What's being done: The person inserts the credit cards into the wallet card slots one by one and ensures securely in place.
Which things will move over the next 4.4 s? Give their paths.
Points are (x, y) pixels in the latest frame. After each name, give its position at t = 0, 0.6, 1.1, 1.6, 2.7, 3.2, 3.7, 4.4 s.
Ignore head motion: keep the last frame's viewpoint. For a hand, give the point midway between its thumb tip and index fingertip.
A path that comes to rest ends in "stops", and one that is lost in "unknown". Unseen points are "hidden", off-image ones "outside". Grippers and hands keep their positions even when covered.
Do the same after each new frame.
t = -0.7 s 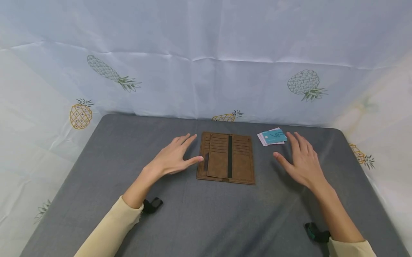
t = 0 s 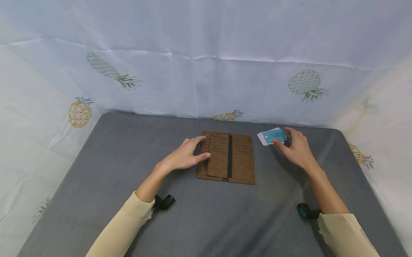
blue credit card: (274, 136) (274, 135) (274, 135) (275, 137) (270, 129) (259, 131) (256, 134) (247, 139)
right hand: (282, 135) (278, 134) (279, 133) (279, 134) (279, 120) (269, 122) (264, 125) (255, 131)

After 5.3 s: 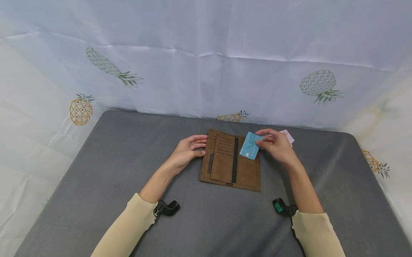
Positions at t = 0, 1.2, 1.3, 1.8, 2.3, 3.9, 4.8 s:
blue credit card: (251, 146) (248, 151) (248, 151) (247, 154) stops
right hand: (258, 138) (253, 148) (253, 150) (252, 156) (251, 157) (257, 148) (285, 136)

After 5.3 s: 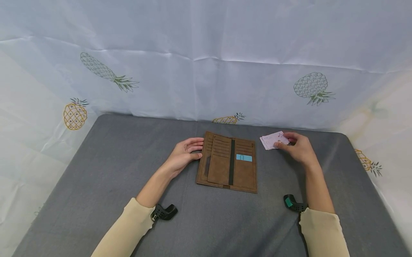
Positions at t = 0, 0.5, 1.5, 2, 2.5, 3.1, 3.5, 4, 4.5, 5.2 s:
pink floral card: (275, 140) (276, 140) (278, 142) (277, 141) (267, 137) (248, 135) (239, 135) (228, 137) (222, 143) (222, 144)
right hand: (282, 140) (282, 141) (286, 142) (287, 139) (277, 131) (255, 126) (245, 125) (234, 129) (226, 133) (227, 136)

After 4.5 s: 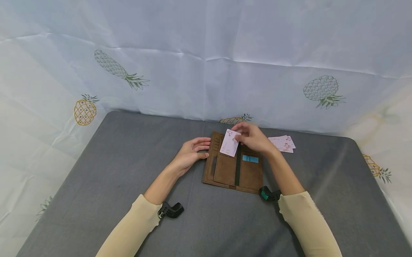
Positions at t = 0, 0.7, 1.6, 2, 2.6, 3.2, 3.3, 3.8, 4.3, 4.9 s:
pink floral card: (230, 143) (231, 144) (229, 146) (229, 147) (228, 150) (228, 153) stops
right hand: (234, 134) (234, 136) (233, 141) (234, 141) (230, 147) (229, 153) (229, 153) (230, 155) (230, 154) (238, 150)

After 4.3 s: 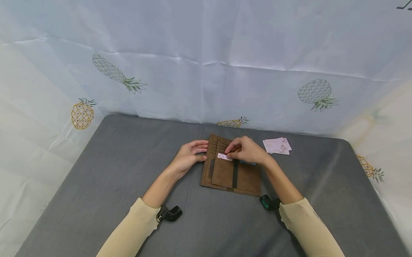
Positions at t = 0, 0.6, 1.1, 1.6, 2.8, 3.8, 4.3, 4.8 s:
pink floral card: (277, 145) (277, 145) (277, 145) (277, 145) (275, 146) (277, 146) (274, 146) (269, 142)
right hand: (227, 156) (235, 152) (253, 147) (271, 140) (286, 143) (288, 144) (286, 143) (280, 135)

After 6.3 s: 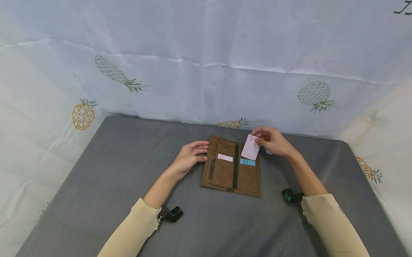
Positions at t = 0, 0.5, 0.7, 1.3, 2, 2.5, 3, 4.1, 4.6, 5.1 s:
pink floral card: (251, 147) (250, 148) (249, 148) (249, 148) (248, 152) (248, 154) stops
right hand: (255, 138) (252, 141) (251, 142) (251, 144) (249, 150) (248, 154) (249, 156) (250, 158) (249, 157) (254, 151)

